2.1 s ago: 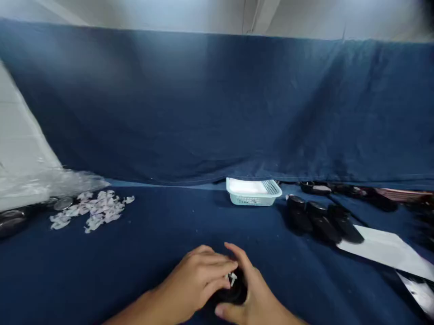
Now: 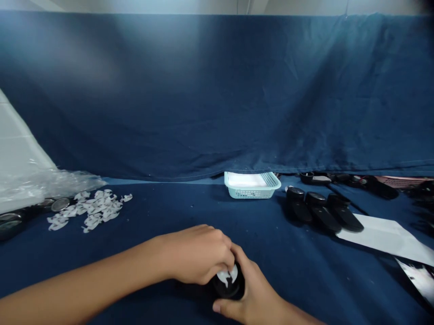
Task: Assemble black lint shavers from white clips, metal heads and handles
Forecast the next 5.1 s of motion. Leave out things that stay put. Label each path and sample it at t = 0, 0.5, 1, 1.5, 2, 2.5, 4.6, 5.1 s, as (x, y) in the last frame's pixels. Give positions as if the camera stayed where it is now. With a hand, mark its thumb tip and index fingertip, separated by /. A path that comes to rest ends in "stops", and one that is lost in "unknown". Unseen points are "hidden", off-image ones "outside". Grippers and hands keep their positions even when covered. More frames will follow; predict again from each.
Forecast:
black lint shaver handle: (228, 285) (231, 288) (213, 288) (210, 286) (209, 285) (210, 283) (206, 284) (206, 286)
white plastic clip: (228, 275) (232, 280) (227, 279) (221, 281) (223, 283) (222, 281) (218, 276) (222, 270)
round metal shaver head: hidden hidden hidden hidden hidden hidden (23, 257) (226, 261)
left hand: (224, 269)/(230, 281) (222, 272)/(227, 281) (208, 271)/(222, 252) (209, 302)/(216, 283) (208, 302)/(214, 286) (207, 298)/(213, 285) outside/(220, 286) (207, 308)/(213, 255)
right hand: (220, 312)/(220, 245) (218, 310)/(221, 245) (229, 266)/(223, 264) (229, 281)/(211, 292) (229, 287)/(219, 300) (232, 280)/(219, 287) outside/(15, 243) (227, 278)/(228, 246)

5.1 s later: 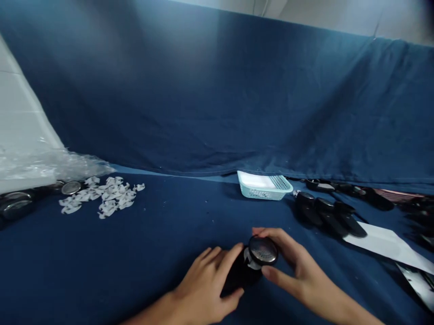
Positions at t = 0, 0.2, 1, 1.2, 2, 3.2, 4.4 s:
round metal shaver head: (263, 251) (255, 260) (288, 274) (287, 276) (264, 253) (254, 263) hidden
left hand: (236, 294)/(244, 246) (236, 294)/(241, 242) (229, 291)/(252, 257) (229, 293)/(252, 258) (228, 293)/(240, 242) (231, 296)/(236, 236) (229, 306)/(234, 231)
right hand: (266, 266)/(263, 238) (261, 278)/(248, 245) (293, 292)/(260, 257) (292, 291)/(257, 257) (270, 268)/(253, 233) (248, 293)/(239, 249) unknown

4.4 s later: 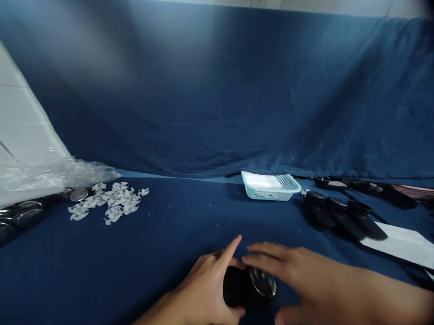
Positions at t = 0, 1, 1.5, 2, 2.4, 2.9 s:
black lint shaver handle: (241, 287) (200, 254) (182, 239) (192, 227) (175, 200) (128, 249)
round metal shaver head: hidden (215, 239) (205, 219) (195, 199) (187, 184) (150, 225)
left hand: (236, 317)/(238, 236) (199, 278)/(198, 241) (178, 259)/(177, 232) (184, 245)/(187, 218) (183, 227)/(158, 184) (138, 259)/(142, 220)

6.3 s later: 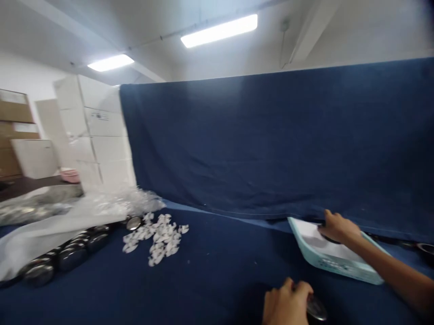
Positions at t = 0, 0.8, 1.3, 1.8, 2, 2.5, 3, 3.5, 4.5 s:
black lint shaver handle: (311, 309) hidden hidden outside outside outside outside outside outside
white plastic clip: hidden hidden hidden (208, 277) outside outside outside outside outside

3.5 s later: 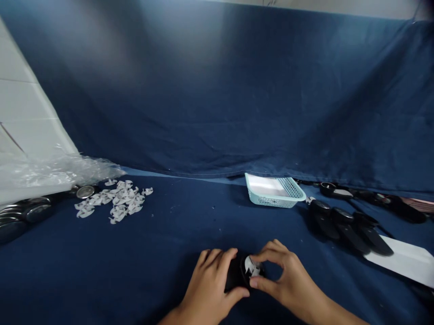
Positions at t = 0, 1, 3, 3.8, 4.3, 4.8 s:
black lint shaver handle: (239, 273) (237, 277) hidden hidden (242, 299) (243, 306)
white plastic clip: (252, 267) (250, 271) hidden hidden (258, 287) hidden
round metal shaver head: (85, 192) (85, 192) (85, 192) (94, 184) (287, 265) (262, 294)
right hand: (250, 283)/(250, 264) (254, 269)/(247, 272) (75, 217)/(71, 203) (73, 189)/(72, 185) (278, 269)/(266, 250) outside/(239, 273)

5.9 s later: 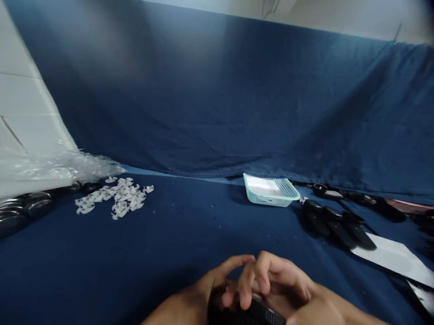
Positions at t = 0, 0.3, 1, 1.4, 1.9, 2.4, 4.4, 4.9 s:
black lint shaver handle: (232, 310) (240, 313) (240, 299) (244, 314) (243, 316) (239, 317) outside hidden
round metal shaver head: (266, 312) (268, 307) (267, 280) (278, 299) (270, 292) (267, 298) outside hidden
right hand: outside/(273, 299) outside/(266, 272) (267, 304)/(258, 290) outside/(256, 303) (261, 313)/(250, 287) (282, 323)/(249, 276) outside/(241, 309) outside

